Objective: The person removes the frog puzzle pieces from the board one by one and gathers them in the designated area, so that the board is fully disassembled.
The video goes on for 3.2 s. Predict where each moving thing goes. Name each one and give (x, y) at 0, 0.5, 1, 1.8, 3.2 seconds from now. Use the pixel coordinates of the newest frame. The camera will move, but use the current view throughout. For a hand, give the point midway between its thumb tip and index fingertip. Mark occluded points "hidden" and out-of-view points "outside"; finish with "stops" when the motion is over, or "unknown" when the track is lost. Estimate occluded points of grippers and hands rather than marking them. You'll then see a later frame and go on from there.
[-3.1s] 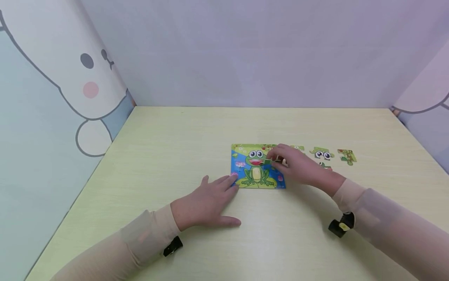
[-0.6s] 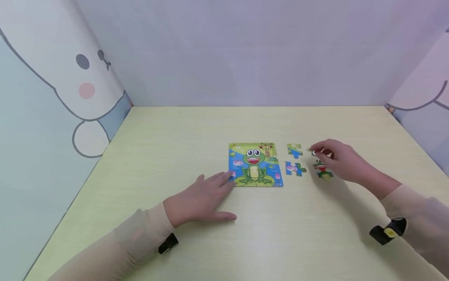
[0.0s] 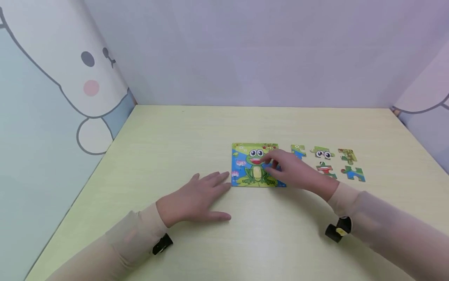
right hand: (264, 168) (254, 174) (246, 176) (242, 175) (246, 166)

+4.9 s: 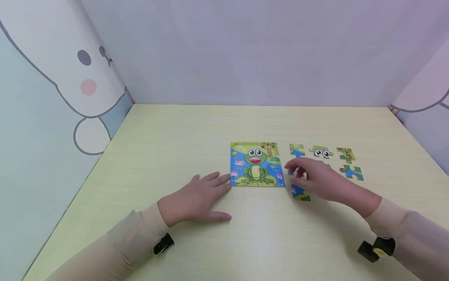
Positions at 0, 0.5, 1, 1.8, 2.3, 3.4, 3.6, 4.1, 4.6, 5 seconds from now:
right hand: (289, 177) (256, 173) (255, 175) (254, 177) (254, 177) (254, 177) (254, 179) (254, 179) (256, 177) (257, 176)

